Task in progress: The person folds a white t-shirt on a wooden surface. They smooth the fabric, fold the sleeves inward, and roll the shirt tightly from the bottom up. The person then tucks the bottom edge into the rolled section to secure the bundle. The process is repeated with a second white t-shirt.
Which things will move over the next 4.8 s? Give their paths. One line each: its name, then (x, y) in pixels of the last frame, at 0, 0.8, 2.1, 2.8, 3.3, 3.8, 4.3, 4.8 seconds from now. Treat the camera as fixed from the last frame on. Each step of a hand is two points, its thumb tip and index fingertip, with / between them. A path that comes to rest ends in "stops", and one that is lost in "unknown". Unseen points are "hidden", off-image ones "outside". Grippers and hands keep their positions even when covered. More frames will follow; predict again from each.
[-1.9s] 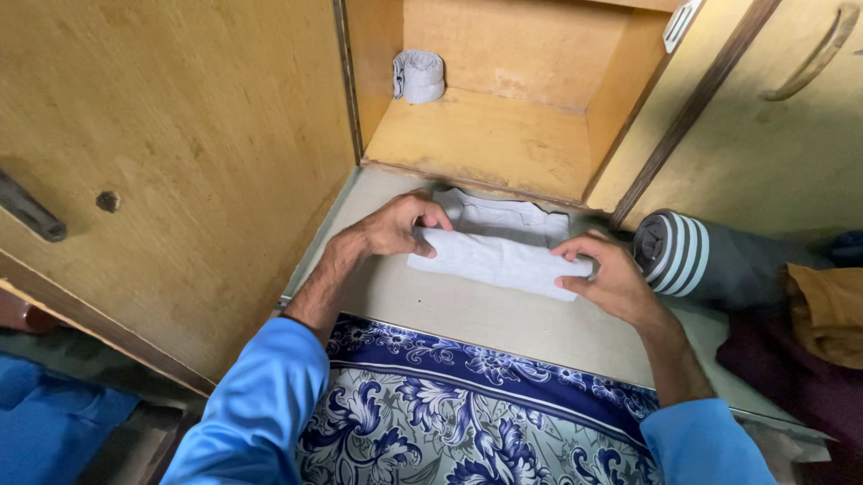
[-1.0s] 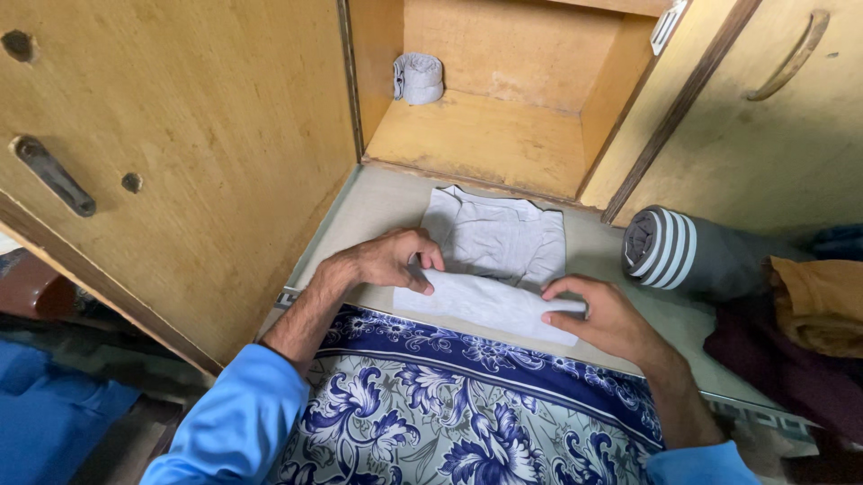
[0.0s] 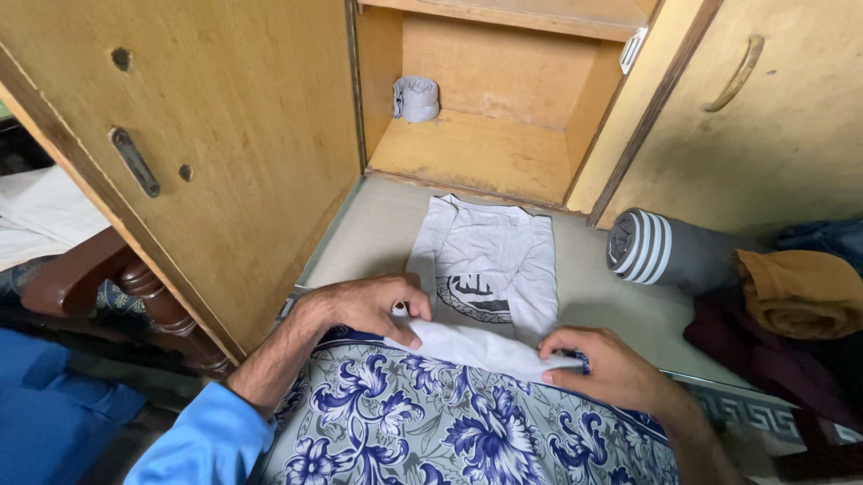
white Nike t-shirt: (483, 294) (488, 348) (475, 374) (476, 349) (470, 345) (473, 347) (468, 350) (457, 343)
left hand: (413, 348)/(423, 327) (381, 458)/(408, 431) outside (478, 251)/(477, 248) (390, 231)/(351, 189) (434, 278)/(404, 243) (415, 299)/(363, 259) (435, 281)/(419, 236)
right hand: (547, 378)/(544, 359) outside/(579, 480) (552, 396)/(535, 397) (491, 298)/(506, 258) (522, 266)/(524, 261) (609, 243)/(612, 238) (517, 276)/(551, 225) (482, 313)/(506, 283)

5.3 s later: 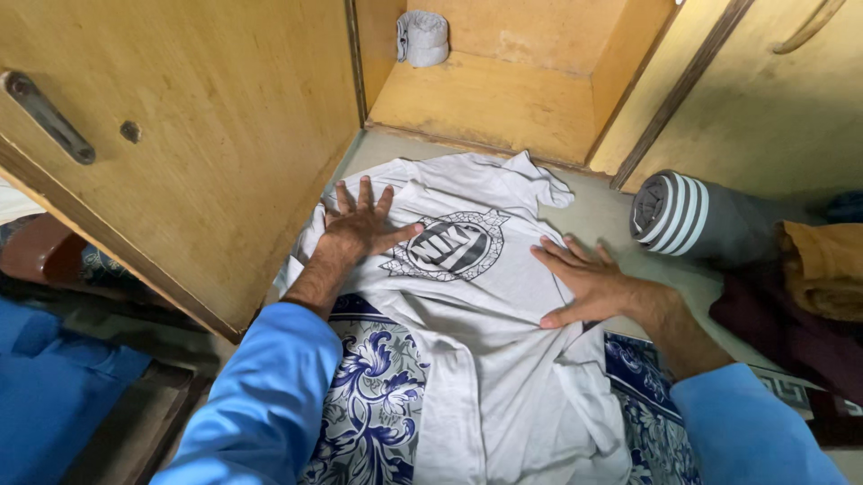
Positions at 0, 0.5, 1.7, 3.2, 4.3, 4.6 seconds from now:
white Nike t-shirt: (479, 302) (473, 257) (502, 282) (490, 280) stops
left hand: (422, 233)/(390, 188) (413, 214)/(397, 179) (418, 242)/(389, 233) (464, 171)/(457, 161) (435, 169)/(449, 156) (435, 175)/(452, 169)
right hand: (546, 329)/(535, 253) (509, 340)/(532, 280) (565, 315)/(559, 306) (511, 198)/(515, 192) (519, 199)/(522, 183) (520, 200)/(520, 191)

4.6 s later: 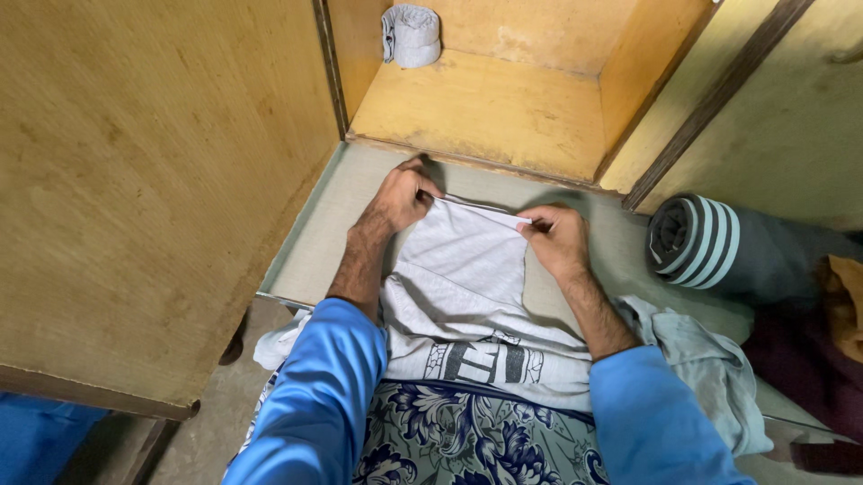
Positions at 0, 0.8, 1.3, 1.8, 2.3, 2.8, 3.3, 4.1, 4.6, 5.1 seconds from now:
left hand: (424, 198)/(443, 192) (429, 205)/(431, 197) (428, 208)/(434, 198) (425, 182)/(430, 173) (419, 187)/(429, 179) (422, 195)/(428, 180) (416, 201)/(426, 195) (416, 200)/(421, 192) stops
right hand: (521, 227)/(521, 216) (513, 231)/(515, 225) (515, 235)/(517, 228) (512, 218)/(517, 206) (512, 214)/(515, 204) (515, 225)/(511, 210) (516, 229)/(510, 222) (508, 214)/(511, 207) (513, 222)/(509, 215) (509, 216)/(510, 200)

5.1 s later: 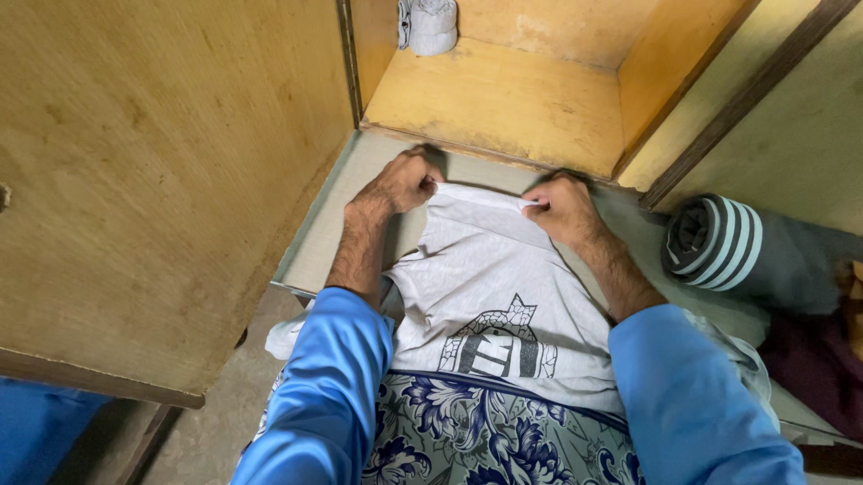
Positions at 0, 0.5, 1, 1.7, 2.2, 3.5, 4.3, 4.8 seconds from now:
white Nike t-shirt: (499, 307) (498, 305) (498, 303) (493, 298) (495, 295) (487, 294) (484, 290) (482, 285)
left hand: (428, 187)/(439, 179) (434, 192)/(438, 179) (428, 200)/(432, 189) (427, 185)/(437, 174) (423, 185)/(439, 175) (415, 179)/(433, 166) (403, 180)/(415, 168) (394, 154)/(409, 152)
right hand: (526, 212)/(527, 196) (525, 213)/(529, 202) (528, 217)/(524, 205) (529, 209)/(520, 205) (528, 207)/(523, 187) (513, 206)/(512, 190) (499, 198)/(494, 185) (482, 195)/(481, 186)

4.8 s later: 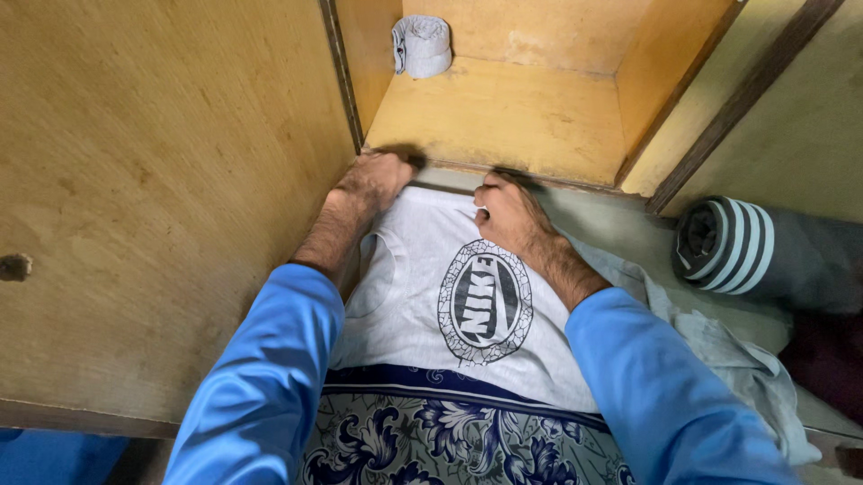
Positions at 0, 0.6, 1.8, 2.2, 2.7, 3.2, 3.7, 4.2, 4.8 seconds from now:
white Nike t-shirt: (491, 302) (487, 305) (493, 299) (487, 298) (483, 296) (488, 290) (496, 289) stops
left hand: (395, 181)/(410, 178) (389, 190)/(397, 187) (382, 186)/(388, 179) (394, 203)/(390, 192) (396, 213)/(388, 205) (416, 190)/(423, 186) (417, 191)/(427, 181) (420, 190)/(420, 189) (420, 197)/(434, 182)
right hand: (482, 214)/(480, 206) (479, 217)/(477, 205) (468, 207)/(464, 196) (456, 207)/(457, 202) (454, 201)/(445, 197) (487, 198)/(479, 182) (535, 203)/(533, 199) (531, 217)/(526, 193) (542, 215)/(536, 210)

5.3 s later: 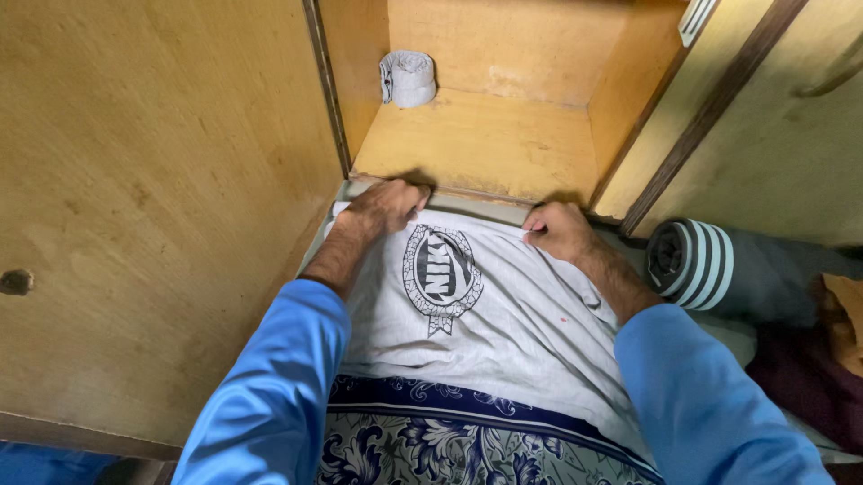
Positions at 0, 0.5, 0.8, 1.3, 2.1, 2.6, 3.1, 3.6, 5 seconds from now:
white Nike t-shirt: (485, 310) (478, 297) (484, 300) (490, 302) (489, 304) (470, 307) (465, 308) (450, 304) (476, 300)
left hand: (408, 209)/(414, 207) (389, 208)/(397, 201) (419, 242)/(390, 194) (395, 260)/(377, 203) (392, 263)/(382, 197) (382, 261)/(377, 200) (373, 201)/(369, 204) (386, 210)/(404, 204) (370, 214)/(383, 206)
right hand: (525, 240)/(525, 226) (515, 227)/(507, 216) (553, 245)/(549, 228) (572, 239)/(569, 222) (622, 244)/(613, 208) (461, 359)/(461, 304) (495, 242)/(492, 230) (448, 219)/(443, 212) (591, 237)/(579, 219)

